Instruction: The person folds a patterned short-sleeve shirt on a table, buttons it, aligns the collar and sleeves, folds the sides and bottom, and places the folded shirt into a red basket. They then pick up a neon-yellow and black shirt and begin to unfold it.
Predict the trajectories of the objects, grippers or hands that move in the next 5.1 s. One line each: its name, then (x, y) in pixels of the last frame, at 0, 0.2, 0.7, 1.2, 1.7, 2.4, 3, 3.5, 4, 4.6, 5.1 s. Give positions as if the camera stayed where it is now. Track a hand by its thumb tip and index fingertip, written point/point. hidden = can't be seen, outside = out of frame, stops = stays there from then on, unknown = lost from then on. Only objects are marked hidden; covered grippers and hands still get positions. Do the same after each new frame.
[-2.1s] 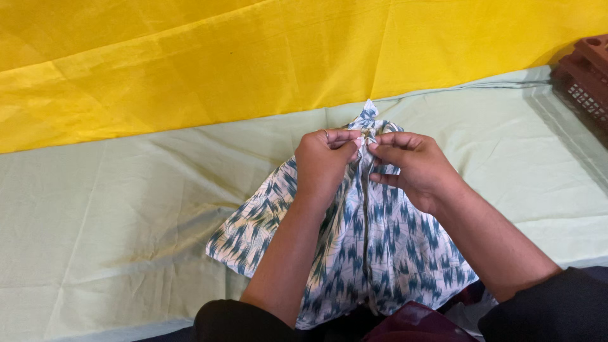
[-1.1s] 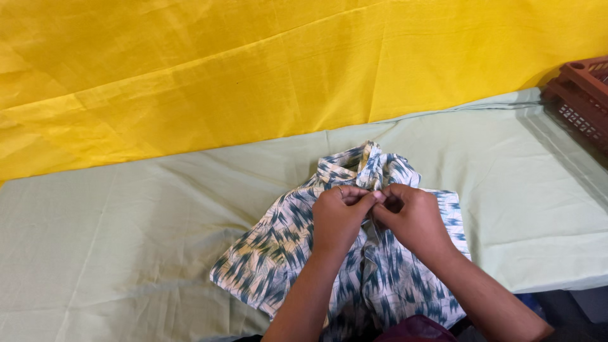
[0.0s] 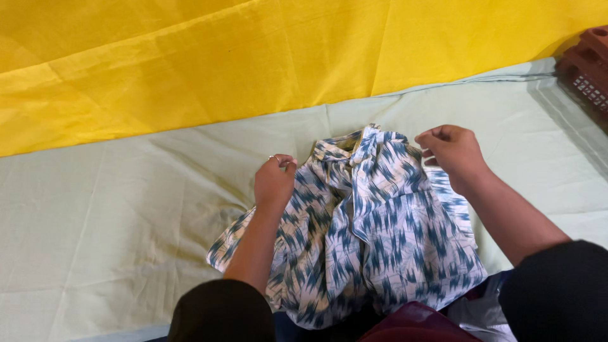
blue and white patterned shirt: (356, 233) (356, 234) (348, 186) (346, 180) (341, 203) (330, 201) (334, 193) (330, 195) (340, 196) (333, 175) (329, 128)
left hand: (294, 161)/(290, 159) (313, 169)/(294, 163) (263, 102)/(254, 96) (262, 98)/(246, 67) (233, 223)/(191, 229) (145, 183)/(158, 184) (134, 138)/(121, 132) (233, 161)/(229, 169) (253, 138)/(229, 123) (224, 85)/(223, 83) (247, 49)/(224, 8)
right hand: (419, 136)/(418, 139) (396, 151)/(401, 159) (420, 84)/(424, 73) (393, 75)/(403, 39) (443, 181)/(452, 171) (463, 132)/(461, 130) (471, 96)/(499, 77) (387, 145)/(394, 150) (381, 108)/(382, 84) (396, 59)/(408, 46) (367, 38)/outside

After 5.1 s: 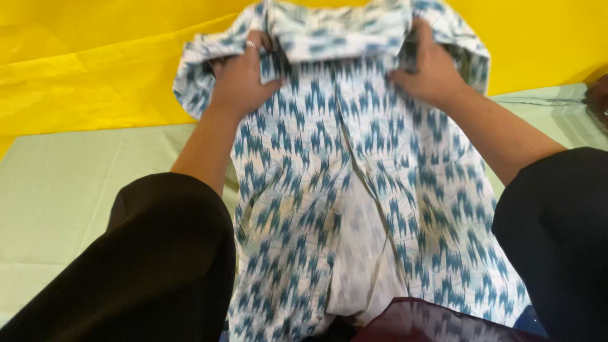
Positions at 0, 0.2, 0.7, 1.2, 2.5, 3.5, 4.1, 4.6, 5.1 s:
blue and white patterned shirt: (356, 161) (356, 207) (352, 226) (352, 226) (352, 234) (360, 230) (363, 217) (364, 224) (367, 233)
left hand: (282, 83)/(264, 47) (287, 162)/(283, 125) (299, 232)/(293, 225) (323, 307)/(303, 287) (393, 310)/(381, 302) (336, 322)/(325, 309) (347, 296)/(322, 275) (326, 340)/(326, 321) outside
right hand: (397, 76)/(416, 26) (403, 150)/(397, 103) (400, 220)/(396, 208) (373, 299)/(383, 274) (391, 295)/(399, 289) (398, 301)/(400, 286) (419, 312)/(427, 299) (416, 328)/(423, 327) outside

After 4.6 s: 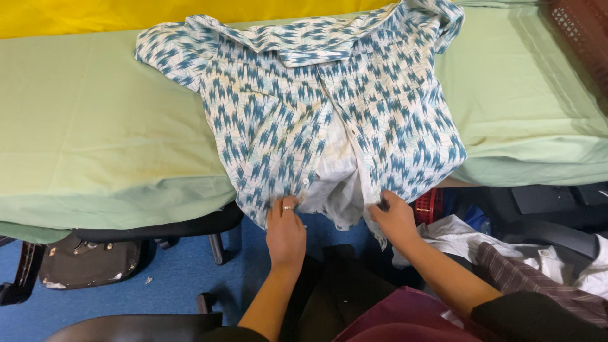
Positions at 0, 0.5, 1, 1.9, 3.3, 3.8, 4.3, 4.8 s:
blue and white patterned shirt: (328, 109) (330, 117) (329, 109) (316, 101) (328, 113) (329, 113) (336, 118) (340, 118)
left hand: (294, 214)/(294, 199) (303, 253)/(299, 239) (331, 138)/(334, 120) (248, 62)/(248, 14) (329, 90)/(323, 88) (334, 74)/(328, 69) (341, 91)/(340, 87) (353, 153)/(354, 149)
right hand: (371, 207)/(377, 207) (373, 234)/(378, 236) (370, 138)/(372, 142) (354, 55)/(358, 27) (344, 92)/(351, 85) (349, 67)/(355, 65) (352, 92)/(351, 83) (366, 154)/(366, 148)

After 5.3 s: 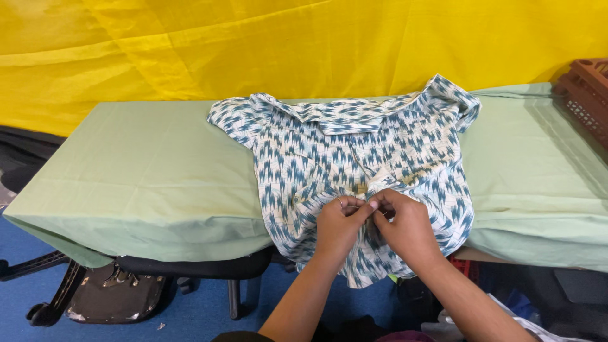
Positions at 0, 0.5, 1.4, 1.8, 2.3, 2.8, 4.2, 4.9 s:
left hand: (370, 207)/(365, 210) (364, 212)/(357, 211) (357, 215)/(357, 217) (373, 241)/(376, 250) (364, 215)/(358, 214) (359, 206)/(356, 208) (372, 197)/(371, 195) (372, 200)/(374, 201)
right hand: (375, 209)/(375, 201) (372, 213)/(381, 208) (370, 207)/(368, 214) (379, 214)/(385, 214) (389, 215)/(391, 212) (396, 202)/(399, 204) (381, 198)/(384, 201) (385, 204)/(381, 203)

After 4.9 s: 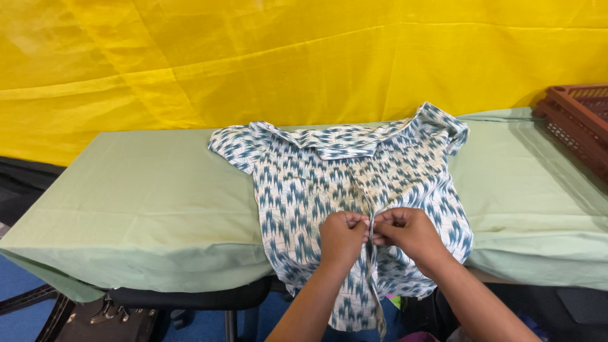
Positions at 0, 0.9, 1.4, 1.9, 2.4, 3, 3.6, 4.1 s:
left hand: (365, 220)/(368, 221) (360, 218)/(359, 219) (357, 223)/(355, 222) (367, 232)/(366, 230) (356, 220)/(353, 216) (353, 238)/(352, 240) (355, 229)/(352, 219) (354, 204)/(351, 201)
right hand: (378, 224)/(374, 223) (371, 220)/(366, 225) (371, 230)/(370, 236) (362, 220)/(373, 215) (373, 227)/(370, 227) (370, 224)/(370, 225) (366, 222)/(365, 229) (364, 208)/(366, 214)

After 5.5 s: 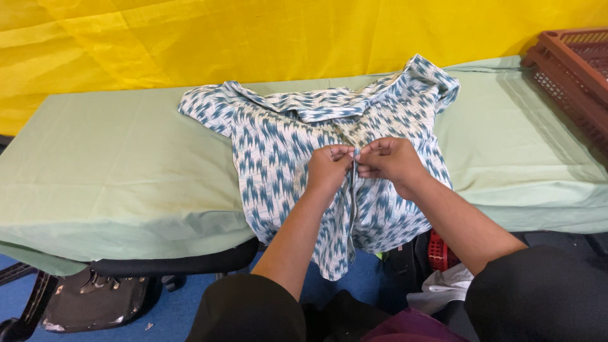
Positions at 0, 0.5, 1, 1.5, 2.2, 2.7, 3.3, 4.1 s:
blue and white patterned shirt: (340, 163) (341, 167) (339, 169) (341, 168) (325, 174) stops
left hand: (352, 155)/(353, 150) (352, 175)/(350, 181) (347, 187)/(341, 186) (327, 162)/(324, 169) (337, 149)/(340, 149) (325, 131)/(324, 138) (337, 130)/(337, 129) (336, 121)/(333, 130)
right hand: (362, 156)/(362, 156) (356, 181)/(357, 183) (357, 188)/(357, 188) (354, 180)/(353, 178) (347, 145)/(343, 130) (336, 135)/(338, 131) (336, 127)/(336, 126) (343, 127)/(343, 123)

